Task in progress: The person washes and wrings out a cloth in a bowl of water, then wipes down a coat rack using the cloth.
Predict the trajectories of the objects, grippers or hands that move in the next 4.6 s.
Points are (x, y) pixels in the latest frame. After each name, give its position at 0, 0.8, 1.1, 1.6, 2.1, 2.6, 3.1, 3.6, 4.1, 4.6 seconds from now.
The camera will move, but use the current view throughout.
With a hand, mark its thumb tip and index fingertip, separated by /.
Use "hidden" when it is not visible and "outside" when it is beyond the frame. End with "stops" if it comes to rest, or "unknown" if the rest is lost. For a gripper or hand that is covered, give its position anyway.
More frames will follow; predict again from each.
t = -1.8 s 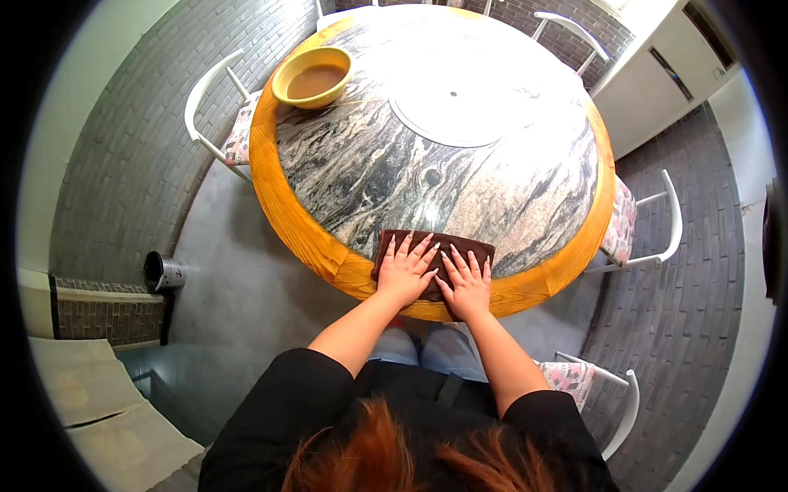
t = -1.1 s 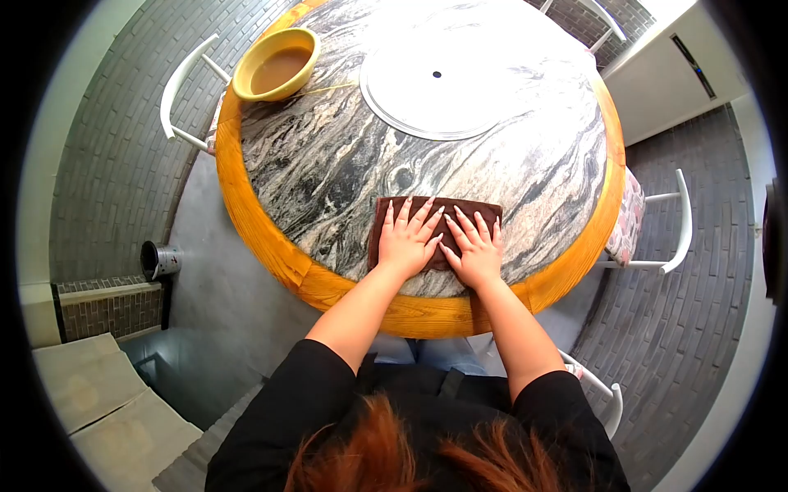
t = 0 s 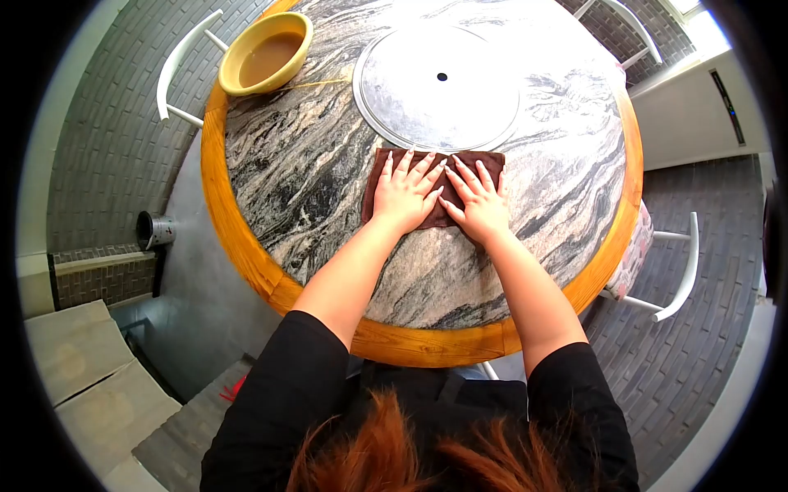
dark brown cloth: (436, 187) (438, 241) (435, 280) (428, 317) (433, 299) (450, 223) (451, 181) (449, 210) (441, 262) (427, 310)
left hand: (438, 192)/(442, 162) (434, 249)/(439, 217) (433, 289)/(438, 260) (421, 331)/(429, 305) (430, 309)/(438, 283) (449, 232)/(452, 203) (451, 187)/(454, 160) (446, 226)/(445, 194) (438, 278)/(439, 249) (423, 326)/(426, 299)
right hand: (443, 202)/(450, 169) (442, 258)/(452, 226) (440, 296)/(451, 269) (430, 333)/(442, 309) (437, 316)/(446, 289) (455, 238)/(461, 207) (459, 193)/(462, 162) (455, 227)/(460, 194) (447, 280)/(456, 251) (432, 324)/(441, 298)

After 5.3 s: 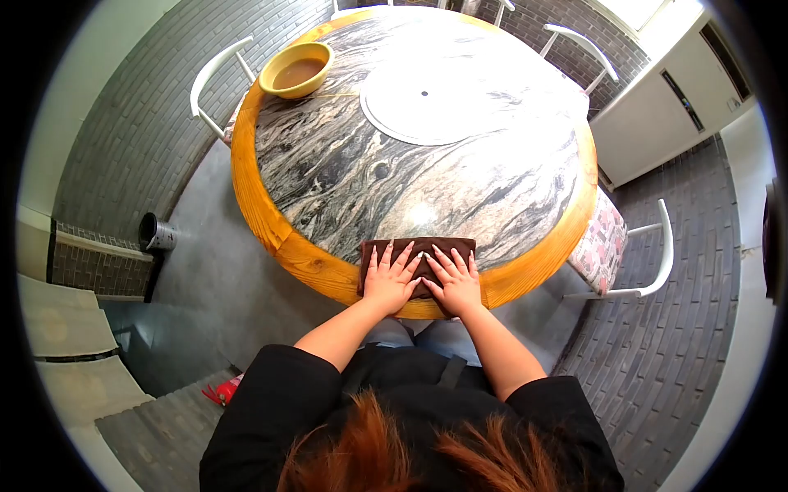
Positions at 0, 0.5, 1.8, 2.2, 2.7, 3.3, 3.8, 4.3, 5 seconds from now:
dark brown cloth: (417, 266) hidden (489, 179) (476, 154) (481, 161) (499, 204) (510, 235) (509, 267) (420, 294)

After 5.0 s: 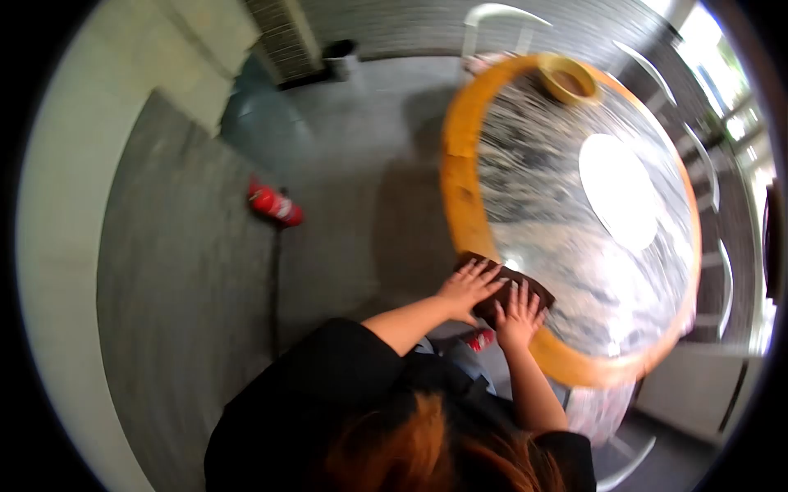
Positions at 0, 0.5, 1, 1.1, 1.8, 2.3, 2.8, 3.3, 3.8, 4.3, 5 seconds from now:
dark brown cloth: (502, 290) (477, 271) (339, 202) (277, 208) (190, 410) (153, 455) (131, 481) hidden hidden hidden hidden
left hand: (479, 317)/(503, 278) (460, 260)/(449, 259) (336, 186)/(329, 175) (282, 187)/(277, 180) (154, 389)/(149, 382) (125, 451)/(121, 451) unknown
right hand: (495, 305)/(514, 284) (480, 278)/(491, 256) (364, 224)/(358, 228) (310, 213)/(305, 220) (170, 381)/(181, 398) (156, 458)/(172, 465) (124, 479)/(130, 486) unknown

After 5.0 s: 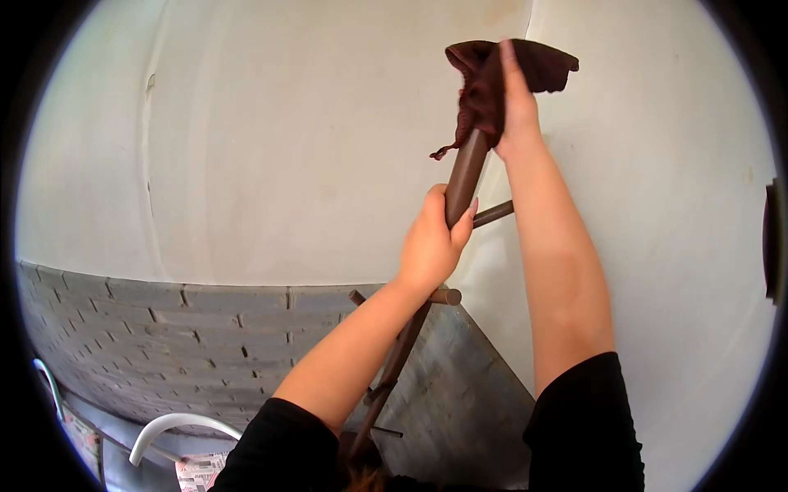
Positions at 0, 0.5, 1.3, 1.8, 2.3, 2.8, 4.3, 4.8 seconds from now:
dark brown cloth: (490, 84) (452, 133) (523, 146) (475, 138) (448, 125) (452, 110) (571, 60) (471, 127)
right hand: (496, 46)/(476, 60) (455, 141)/(501, 86) (521, 75)/(511, 110) (524, 83)/(501, 95) (465, 107)/(456, 109) (451, 85)/(448, 95) (620, 60)/(583, 33) (454, 83)/(532, 56)

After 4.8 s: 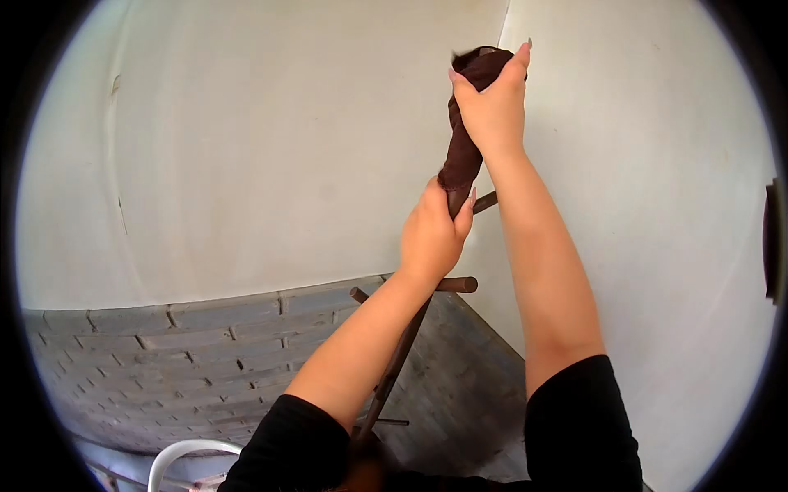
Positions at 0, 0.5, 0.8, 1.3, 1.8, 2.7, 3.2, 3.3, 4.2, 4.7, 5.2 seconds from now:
dark brown cloth: (468, 117) (445, 145) (449, 103) (443, 149) (453, 112) (456, 152) (449, 170) (453, 175) (468, 118) (485, 149) (480, 121)
left hand: (472, 198)/(443, 179) (463, 213)/(435, 201) (457, 212)/(437, 201) (456, 215)/(439, 192) (462, 214)/(442, 208) (485, 128)/(444, 66) (519, 56)/(491, 59) (520, 65)/(493, 72) (526, 72)/(494, 74) (524, 72)/(491, 74) (528, 68)/(494, 71)
right hand: (452, 73)/(529, 49) (439, 130)/(497, 80) (460, 46)/(506, 17) (427, 150)/(489, 98) (451, 69)/(517, 30) (438, 135)/(489, 99) (437, 160)/(495, 113) (443, 152)/(503, 115) (437, 81)/(435, 85) (448, 142)/(453, 132) (444, 73)/(450, 67)

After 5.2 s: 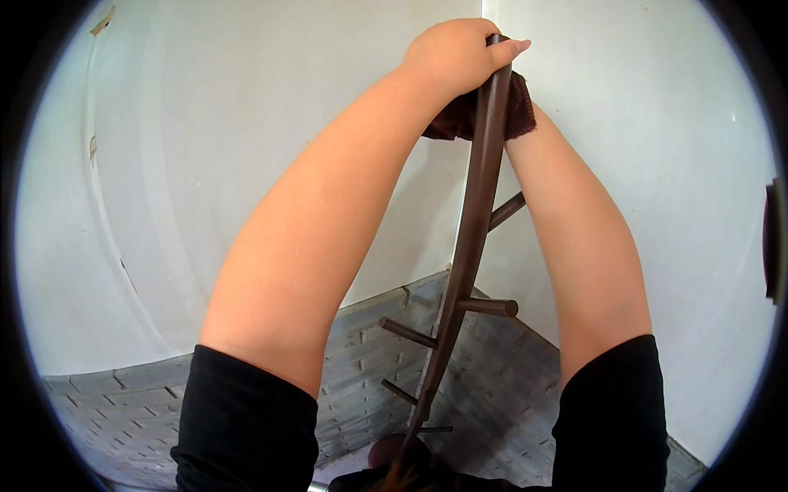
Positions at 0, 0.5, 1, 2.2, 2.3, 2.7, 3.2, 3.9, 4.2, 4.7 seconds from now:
dark brown cloth: (483, 113) (476, 115) (526, 104) (571, 226) (599, 243) (558, 267) (544, 257) (530, 211) (509, 212) (502, 237)
left hand: (527, 48)/(490, 57) (522, 46)/(488, 56) (511, 39)/(476, 51) (444, 236)/(439, 204) (441, 267)/(439, 230) (164, 298)/(111, 240) (229, 379)/(197, 324) (162, 446)/(117, 377) (112, 232)/(144, 80) (516, 152)/(494, 155)
right hand: (434, 68)/(440, 60) (443, 52)/(453, 50) (503, 28)/(507, 35) (616, 188)/(603, 160) (633, 195)/(620, 169) (576, 222)/(567, 212) (569, 215)/(558, 199) (540, 153)/(533, 181) (519, 159)/(518, 169) (506, 188)/(512, 184)

